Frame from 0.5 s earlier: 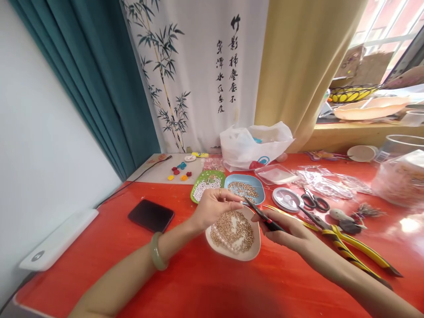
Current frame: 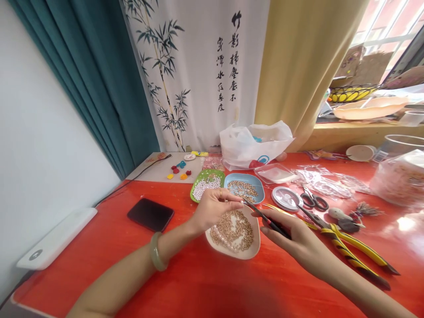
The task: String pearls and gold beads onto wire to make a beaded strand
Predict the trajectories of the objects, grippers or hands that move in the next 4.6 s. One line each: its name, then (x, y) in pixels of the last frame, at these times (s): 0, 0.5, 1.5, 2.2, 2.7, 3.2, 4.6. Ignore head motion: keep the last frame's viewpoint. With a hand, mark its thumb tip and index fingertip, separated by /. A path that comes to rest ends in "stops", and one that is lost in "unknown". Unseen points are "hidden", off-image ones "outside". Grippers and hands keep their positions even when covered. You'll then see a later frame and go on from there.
black-handled needle-nose pliers: (268, 221) (269, 221) (269, 222) (271, 223) (273, 222) (270, 230) (271, 226)
right hand: (260, 224)/(248, 210) (262, 225)/(249, 209) (263, 226)/(249, 209) (268, 224)/(257, 211) (266, 225)/(258, 212) (269, 229)/(263, 240) (271, 229)/(273, 242)

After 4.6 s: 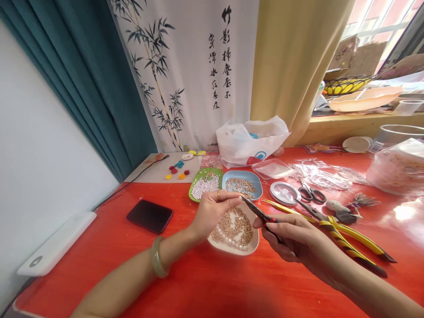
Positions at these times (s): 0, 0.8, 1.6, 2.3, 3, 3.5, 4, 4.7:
black-handled needle-nose pliers: (266, 221) (273, 218) (272, 221) (275, 222) (275, 223) (275, 225) stops
left hand: (242, 200)/(242, 197) (233, 194)/(240, 193) (241, 199)/(244, 197) (240, 200)/(244, 199) (245, 204)/(247, 204) (243, 206)/(245, 202) stops
right hand: (267, 224)/(270, 237) (267, 222)/(255, 213) (267, 223)/(256, 215) (271, 221)/(261, 213) (273, 227)/(263, 225) (282, 233)/(267, 232) (279, 234)/(267, 236) (277, 236)/(258, 228)

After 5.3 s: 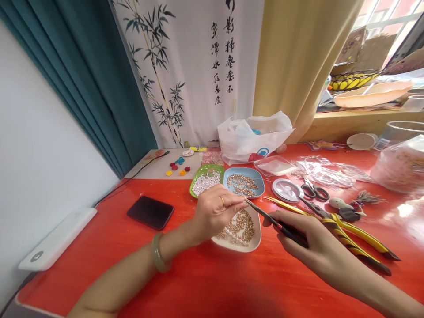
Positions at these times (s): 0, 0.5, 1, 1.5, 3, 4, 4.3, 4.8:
black-handled needle-nose pliers: (279, 224) (278, 226) (278, 223) (278, 224) (281, 216) (277, 211) (278, 211) (274, 209)
pearl and gold bead strand: (231, 233) (231, 235) (233, 229) (234, 229) (236, 229) (238, 234) (236, 233) (238, 227)
left hand: (245, 204)/(250, 203) (248, 207)/(249, 204) (249, 203)/(246, 199) (251, 205)/(250, 198) (248, 197)/(250, 203) (262, 220)/(260, 222) (259, 218)/(258, 217) (251, 204)/(250, 204)
right hand: (278, 234)/(269, 236) (275, 234)/(267, 236) (277, 229)/(264, 226) (273, 230)/(263, 230) (274, 225)/(265, 221) (283, 224)/(266, 217) (288, 227)/(271, 219) (275, 223)/(260, 208)

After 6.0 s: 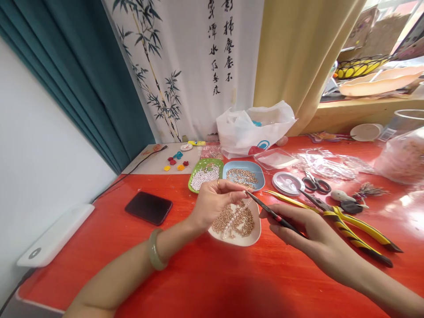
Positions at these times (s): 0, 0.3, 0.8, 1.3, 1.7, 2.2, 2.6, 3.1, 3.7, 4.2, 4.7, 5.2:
black-handled needle-nose pliers: (276, 217) (277, 217) (277, 219) (277, 221) (277, 225) (280, 220) (281, 219) (282, 219) (280, 222) (278, 223) stops
left hand: (248, 194)/(245, 192) (249, 194)/(245, 192) (249, 198)/(241, 195) (252, 201)/(244, 194) (252, 201)/(245, 198) (250, 199)/(245, 194) (250, 198)/(247, 192) (249, 199)/(246, 191) (247, 199)/(242, 197) (245, 200)/(245, 201) (247, 196)/(249, 196) (249, 201)/(252, 214)
right hand: (268, 221)/(263, 227) (271, 225)/(267, 229) (273, 225)/(268, 228) (271, 227)/(260, 224) (273, 230)/(267, 231) (275, 226)/(266, 224) (276, 225)/(270, 229) (277, 225)/(272, 229) (282, 229)/(270, 228) (277, 230)/(266, 230) (277, 229)/(265, 226) (284, 229)/(269, 217)

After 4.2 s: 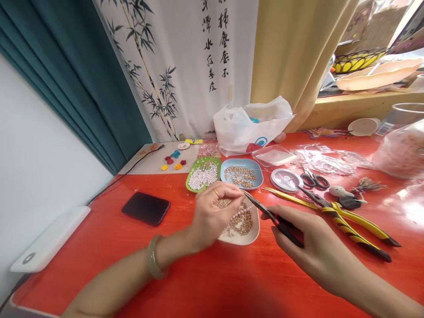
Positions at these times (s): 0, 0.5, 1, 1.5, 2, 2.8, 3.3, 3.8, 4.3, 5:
black-handled needle-nose pliers: (276, 221) (277, 221) (276, 224) (275, 213) (279, 206) (279, 211) hidden hidden hidden (282, 215)
pearl and gold bead strand: (234, 218) (233, 218) (234, 219) (233, 219) (231, 214) (231, 216) (246, 215) (251, 208) (243, 201) (232, 216)
left hand: (242, 199)/(242, 200) (244, 194)/(246, 194) (246, 199)/(250, 212) (248, 200)/(249, 188) (231, 185)/(236, 183) (227, 173)/(240, 179) (234, 180)/(250, 184) (224, 174)/(229, 167) (221, 172)/(223, 163) (229, 180)/(228, 176)
right hand: (275, 228)/(264, 228) (275, 227)/(262, 224) (282, 227)/(267, 215) (277, 221)/(268, 224) (284, 217)/(276, 209) (271, 215)/(277, 207) (256, 213)/(247, 199) (251, 212)/(249, 212) (246, 210)/(245, 215) (300, 202)/(298, 200)

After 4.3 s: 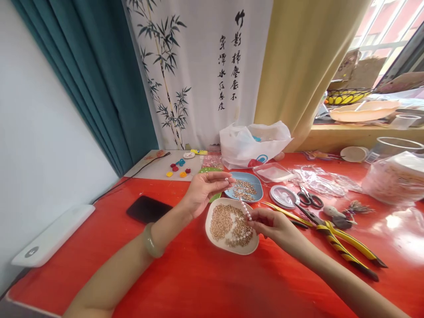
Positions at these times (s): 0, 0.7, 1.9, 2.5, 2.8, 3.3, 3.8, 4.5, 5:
black-handled needle-nose pliers: hidden (280, 230) (283, 216) (269, 204) (267, 211) (276, 214) (279, 225) (278, 227) (278, 229)
pearl and gold bead strand: (246, 212) (236, 224) (242, 228) stops
left hand: (229, 183)/(230, 176) (235, 192)/(234, 188) (250, 210)/(245, 206) (248, 211)/(246, 210) (247, 208)/(247, 213) (246, 204)/(248, 209) (248, 206)/(245, 204) (250, 209)/(243, 205) (256, 216)/(246, 208)
right hand: (248, 221)/(246, 226) (296, 218)/(295, 216) (280, 219)/(265, 214) (268, 208)/(256, 208) (266, 203)/(250, 203) (277, 221)/(257, 204) (281, 234)/(274, 225) (279, 234)/(267, 220) (280, 236)/(268, 227)

